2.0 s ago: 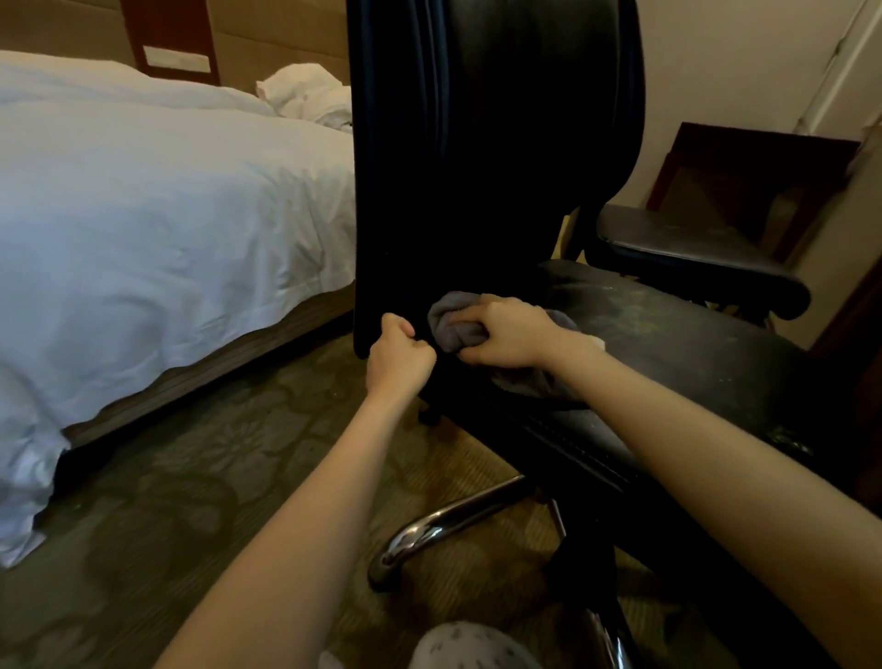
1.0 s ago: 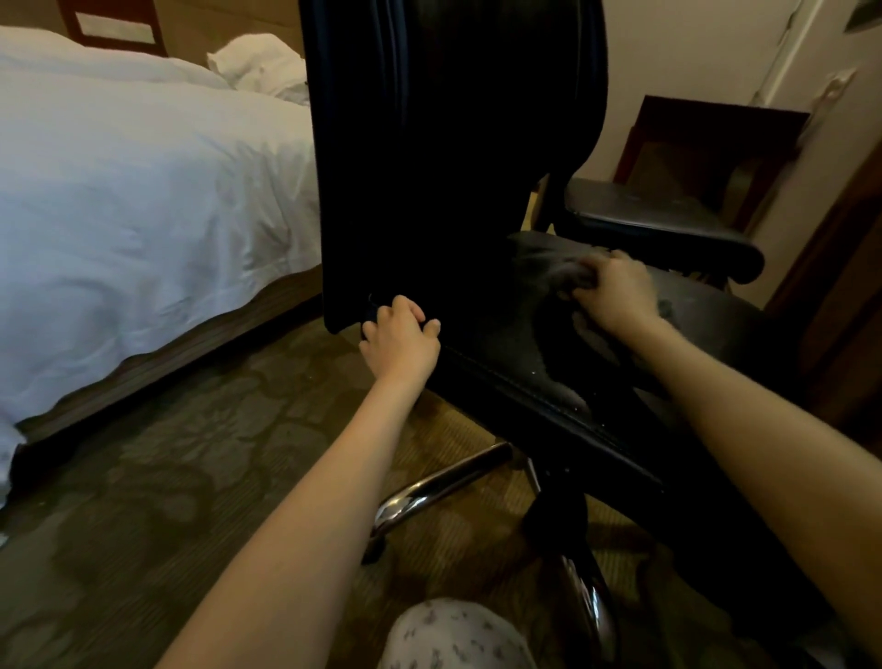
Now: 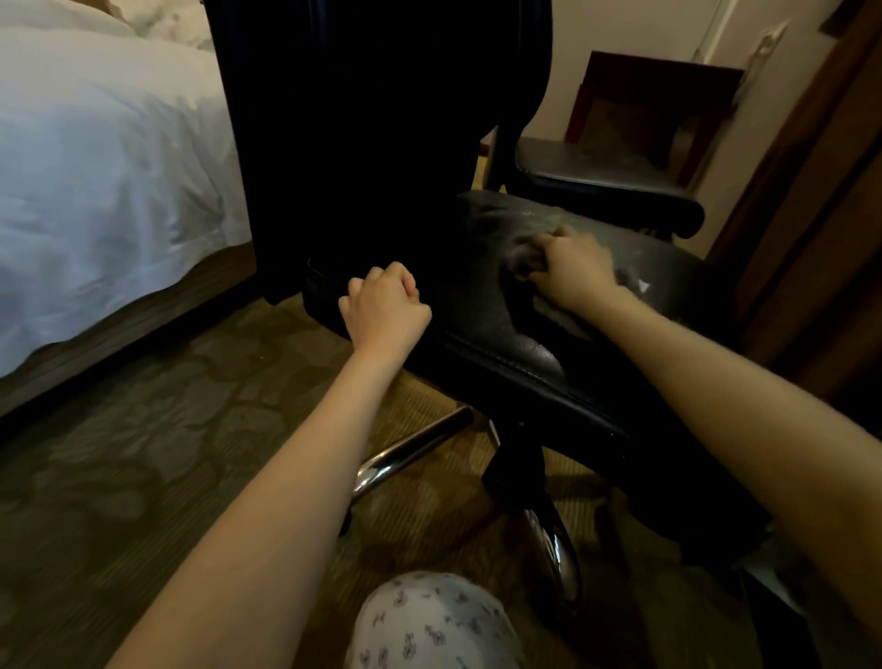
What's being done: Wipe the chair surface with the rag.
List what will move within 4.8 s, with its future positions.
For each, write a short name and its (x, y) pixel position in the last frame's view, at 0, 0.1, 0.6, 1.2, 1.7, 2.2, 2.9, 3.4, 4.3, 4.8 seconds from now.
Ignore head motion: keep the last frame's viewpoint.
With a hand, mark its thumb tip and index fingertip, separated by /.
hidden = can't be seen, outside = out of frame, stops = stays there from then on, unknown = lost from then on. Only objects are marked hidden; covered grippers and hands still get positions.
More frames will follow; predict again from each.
gray cleaning rag: (565, 283) (587, 269) (537, 296) (573, 393) (548, 370) (462, 358) (462, 366) (414, 377) (468, 375) (530, 313)
black leather swivel office chair: (485, 276) (484, 277) (486, 281) (492, 286) (491, 279) (497, 277) (486, 281) (495, 293) (497, 288) (521, 292)
left hand: (411, 293)/(411, 292) (410, 295)/(413, 292) (408, 295)/(412, 286) (469, 302)/(455, 291) (493, 325)/(480, 308) (445, 304)/(449, 292) (410, 322)/(356, 304) (390, 310)/(372, 314) (380, 292)/(316, 305) (371, 276)/(368, 259)
right hand: (530, 268)/(523, 239) (553, 252)/(553, 221) (523, 292)/(505, 259) (538, 443)/(527, 438) (509, 417)/(490, 403) (446, 372)/(413, 341) (456, 382)/(423, 361) (399, 397)/(372, 381) (486, 387)/(430, 368) (502, 269)/(498, 254)

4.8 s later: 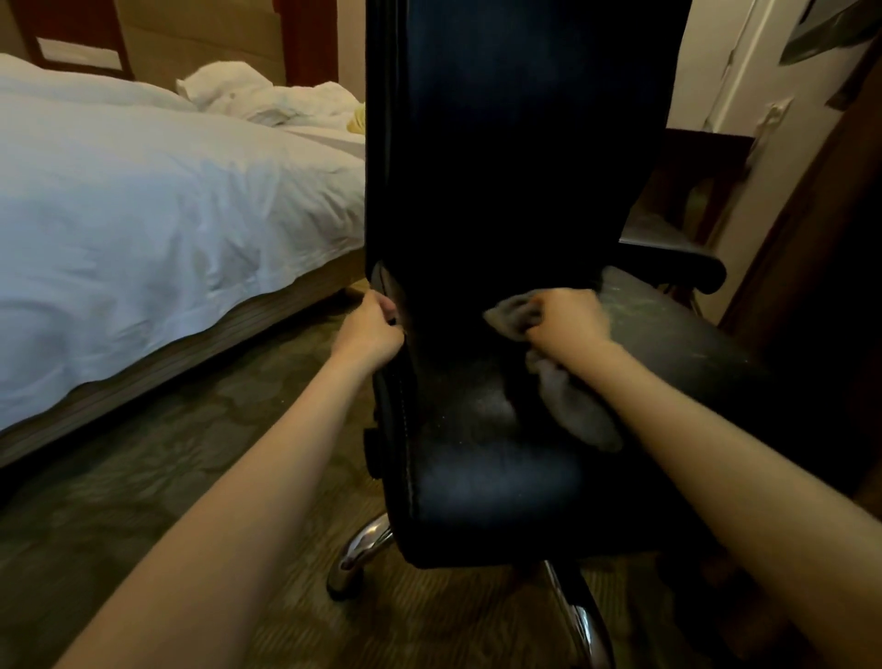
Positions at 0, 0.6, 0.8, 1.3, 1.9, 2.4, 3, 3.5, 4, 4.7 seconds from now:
gray cleaning rag: (554, 366) (485, 336) (471, 335) (471, 319) (460, 378) (528, 474) (573, 421) (571, 449) (699, 452) (663, 402)
black leather swivel office chair: (544, 345) (535, 342) (535, 342) (535, 342) (527, 343) (530, 345) (529, 342) (525, 351) (506, 348) (517, 351)
left hand: (398, 325)/(396, 310) (342, 324)/(345, 308) (341, 312)/(347, 293) (336, 308)/(341, 288) (441, 336)/(440, 331) (437, 346)/(444, 338) (480, 367)/(479, 328) (461, 425)/(482, 375) (482, 382)/(490, 366) (535, 380)/(517, 364)
right hand: (526, 322)/(521, 307) (463, 297)/(464, 281) (438, 294)/(432, 278) (433, 288)/(425, 266) (446, 405)/(412, 377) (560, 492)/(513, 470) (496, 429)/(492, 406) (503, 427)/(515, 409) (660, 413)/(681, 402) (590, 333)/(593, 323)

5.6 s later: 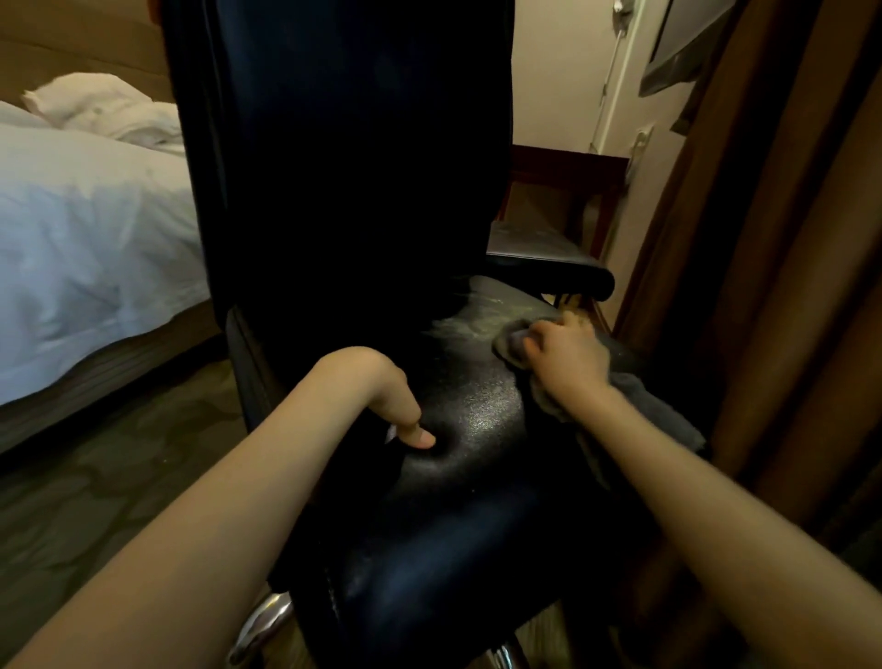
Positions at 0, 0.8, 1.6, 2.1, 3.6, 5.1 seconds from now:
gray cleaning rag: (590, 393) (536, 373) (521, 450) (493, 445) (495, 331) (420, 348)
black leather swivel office chair: (407, 379) (415, 383) (409, 387) (410, 388) (411, 370) (466, 345)
left hand: (434, 436)/(392, 437) (429, 427)/(384, 414) (390, 419)/(379, 411) (342, 404)/(338, 384) (340, 391)/(304, 363) (296, 369)/(298, 358)
right hand: (521, 333)/(525, 329) (483, 317)/(476, 303) (429, 420)/(432, 402) (372, 406)/(366, 384) (413, 302)/(408, 291) (319, 320)/(315, 310)

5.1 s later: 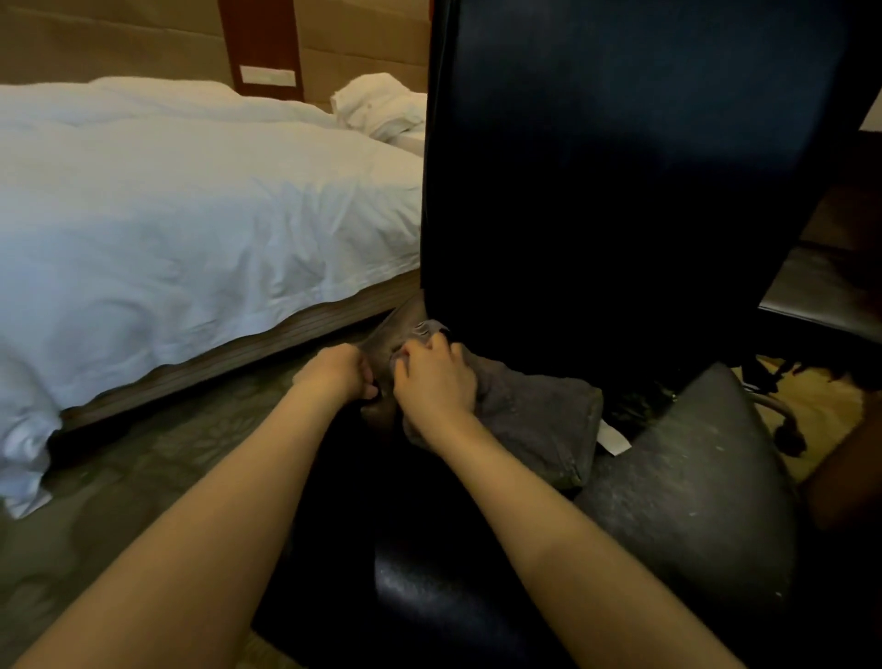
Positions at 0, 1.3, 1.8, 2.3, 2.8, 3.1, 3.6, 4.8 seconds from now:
gray cleaning rag: (503, 407) (681, 404) (630, 383) (744, 397) (729, 392) (786, 424) (654, 414) (567, 431)
black leather swivel office chair: (558, 421) (540, 413) (547, 419) (543, 413) (541, 416) (537, 415) (552, 413) (544, 423)
left hand: (375, 393)/(374, 387) (398, 367)/(388, 348) (515, 369)/(506, 351) (514, 368)/(510, 354) (511, 375)/(504, 358) (513, 372)/(507, 352) (515, 369)/(507, 352) (446, 375)/(438, 373)
right hand: (403, 354)/(409, 340) (622, 343)/(625, 338) (581, 318)/(584, 317) (705, 334)/(713, 333) (672, 336)/(674, 334) (762, 359)/(763, 364) (568, 367)/(564, 357) (458, 419)/(458, 377)

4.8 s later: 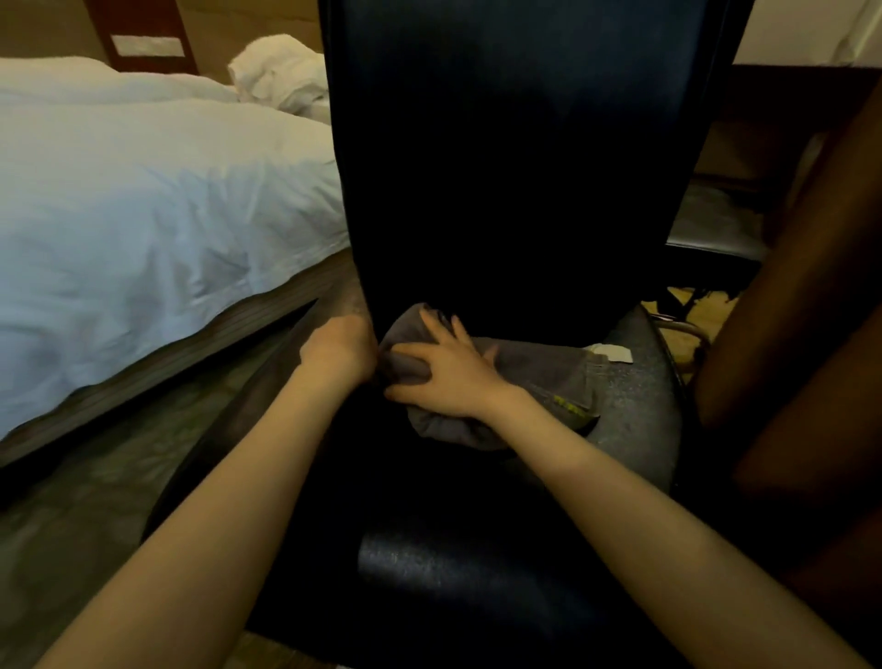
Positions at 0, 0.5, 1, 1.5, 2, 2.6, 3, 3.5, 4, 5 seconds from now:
gray cleaning rag: (493, 383) (629, 390) (423, 408) (590, 402) (479, 404) (706, 480) (479, 558) (697, 563) outside outside
black leather swivel office chair: (475, 379) (475, 384) (478, 385) (475, 390) (468, 384) (449, 395) (428, 413) (410, 412) (403, 426) (396, 430)
left hand: (376, 349)/(369, 348) (381, 380)/(369, 373) (318, 371)/(314, 366) (324, 386)/(310, 378) (318, 391)/(320, 392) (341, 387)/(348, 383) (367, 432)/(370, 433) (412, 420)/(423, 402) (502, 512)/(504, 483) (502, 511)/(492, 472)
right hand: (391, 388)/(388, 349) (566, 365)/(564, 358) (319, 364)/(327, 344) (539, 367)/(530, 367) (411, 373)/(418, 348) (665, 422)/(677, 392) (372, 469)/(387, 432) (675, 500)/(699, 460) (824, 621)/(860, 595) outside

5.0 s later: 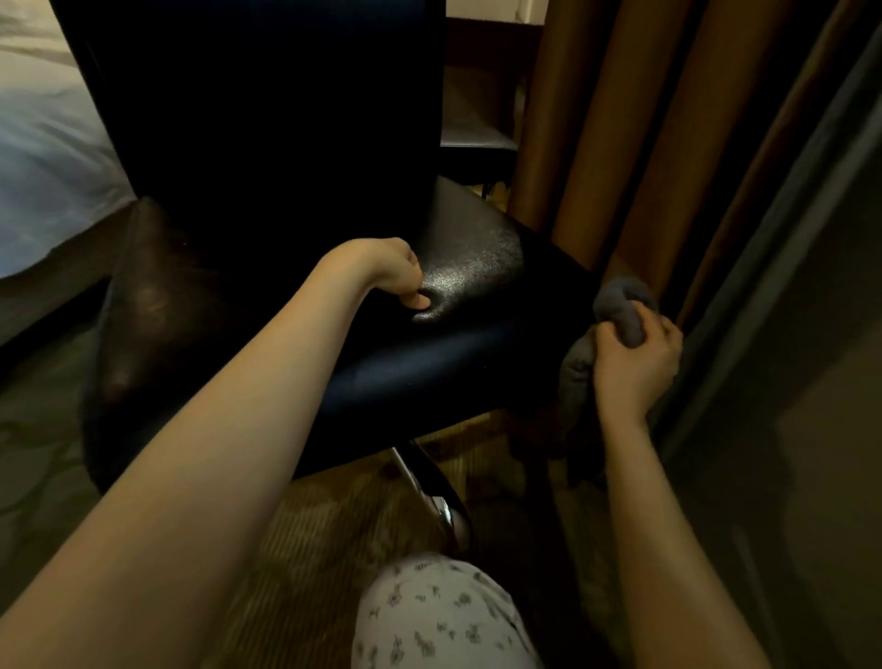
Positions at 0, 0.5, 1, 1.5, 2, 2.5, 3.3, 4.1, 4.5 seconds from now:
gray cleaning rag: (606, 352) (486, 337) (616, 333) (613, 338) (529, 288) (550, 264) (622, 294) (590, 312) (585, 244)
black leather swivel office chair: (310, 276) (312, 276) (307, 278) (313, 270) (314, 270) (310, 269) (307, 263) (289, 265) (289, 267)
left hand: (427, 300)/(406, 287) (426, 291)/(410, 277) (422, 296)/(413, 293) (501, 306)/(493, 281) (451, 267)/(459, 255) (412, 234)/(443, 230) (371, 250)/(396, 250) (322, 238)/(333, 248) (476, 233)/(480, 232)
right hand: (605, 324)/(627, 303) (474, 354)/(487, 318) (606, 308)/(628, 281) (609, 319)/(627, 302) (507, 259)/(505, 233) (531, 233)/(535, 202) (616, 265)/(619, 259) (589, 307)/(608, 284) (614, 192)/(611, 186)

